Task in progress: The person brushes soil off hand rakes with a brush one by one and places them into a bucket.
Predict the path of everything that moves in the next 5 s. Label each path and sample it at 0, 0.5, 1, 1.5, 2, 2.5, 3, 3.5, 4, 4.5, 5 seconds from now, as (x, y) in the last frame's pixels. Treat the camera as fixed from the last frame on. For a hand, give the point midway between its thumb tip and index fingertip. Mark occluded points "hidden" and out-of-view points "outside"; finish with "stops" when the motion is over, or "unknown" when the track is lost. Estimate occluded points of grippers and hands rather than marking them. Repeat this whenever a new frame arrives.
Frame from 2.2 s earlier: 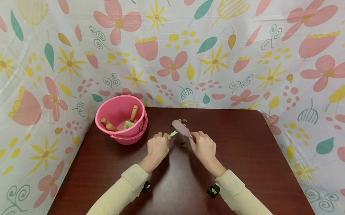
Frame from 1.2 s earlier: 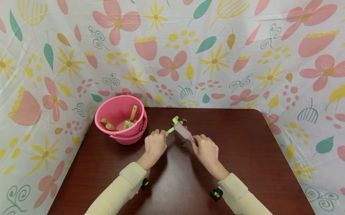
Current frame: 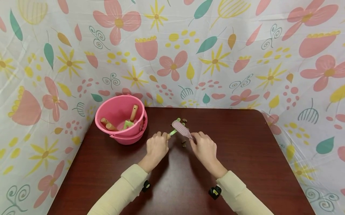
green hand rake with wooden handle: (172, 133) (172, 132) (169, 129) (168, 128) (166, 128) (170, 130) (172, 132) (172, 132) (172, 130) (171, 129) (173, 131)
pink brush: (187, 133) (188, 133) (191, 137) (194, 139) (197, 139) (190, 136) (188, 133) (188, 135) (191, 136) (192, 137) (189, 133)
right hand: (197, 136) (197, 136) (201, 140) (203, 142) (206, 142) (199, 139) (197, 137) (197, 138) (200, 141) (201, 141) (198, 137)

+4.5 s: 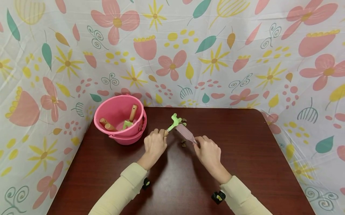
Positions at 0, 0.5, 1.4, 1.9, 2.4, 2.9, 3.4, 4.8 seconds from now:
pink brush: (191, 137) (188, 133) (192, 137) (194, 139) (189, 135) (193, 138) (198, 138) (199, 134)
left hand: (170, 135) (172, 138) (170, 135) (168, 135) (171, 137) (169, 135) (168, 134) (177, 141)
right hand: (200, 141) (198, 137) (202, 142) (203, 143) (199, 139) (203, 142) (208, 141) (209, 138)

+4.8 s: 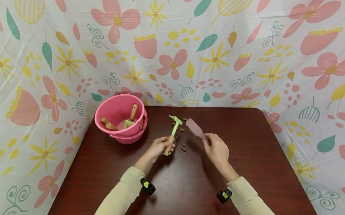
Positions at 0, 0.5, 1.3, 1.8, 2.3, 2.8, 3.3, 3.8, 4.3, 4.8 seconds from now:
green hand rake with wooden handle: (173, 134) (176, 137) (178, 139) (176, 139) stops
pink brush: (200, 133) (194, 132) (191, 132) (197, 132) (199, 130) (193, 131) (194, 132) (198, 132) (197, 130) (190, 132)
left hand: (178, 140) (181, 144) (183, 147) (181, 146) (179, 145) (178, 147) (178, 147) (176, 146) (177, 144) (179, 145)
right hand: (210, 137) (203, 135) (201, 136) (207, 135) (209, 134) (202, 134) (203, 136) (208, 137) (207, 134) (200, 135)

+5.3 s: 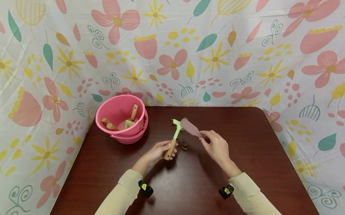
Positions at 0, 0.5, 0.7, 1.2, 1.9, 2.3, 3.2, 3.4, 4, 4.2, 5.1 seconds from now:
green hand rake with wooden handle: (175, 137) (171, 134) (169, 133) (166, 133) (164, 128) (161, 124) (141, 112) (133, 108) (118, 108) (117, 108) (120, 114)
pink brush: (196, 132) (203, 132) (205, 133) (210, 135) (214, 134) (215, 135) (216, 134) (216, 134) (218, 135) stops
left hand: (180, 144) (175, 142) (172, 140) (168, 139) (164, 131) (159, 125) (138, 112) (130, 110) (116, 109) (114, 109) (119, 112)
right hand: (206, 136) (214, 136) (216, 137) (221, 138) (225, 138) (226, 139) (228, 138) (228, 138) (230, 139) stops

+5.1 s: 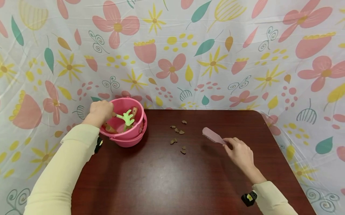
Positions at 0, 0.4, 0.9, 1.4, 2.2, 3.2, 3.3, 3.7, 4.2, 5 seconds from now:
green hand rake with wooden handle: (119, 116) (123, 118) (122, 126) (123, 123) stops
pink brush: (217, 139) (217, 139) (218, 140) (218, 139) (221, 138) (226, 140) (226, 140) (226, 140) (226, 141) (225, 143)
left hand: (118, 114) (122, 115) (123, 116) (122, 109) (130, 113) (139, 117) (139, 118) (138, 119) (142, 122) (145, 125)
right hand: (229, 143) (229, 144) (229, 144) (230, 144) (231, 145) (236, 146) (236, 145) (235, 145) (235, 147) (233, 149)

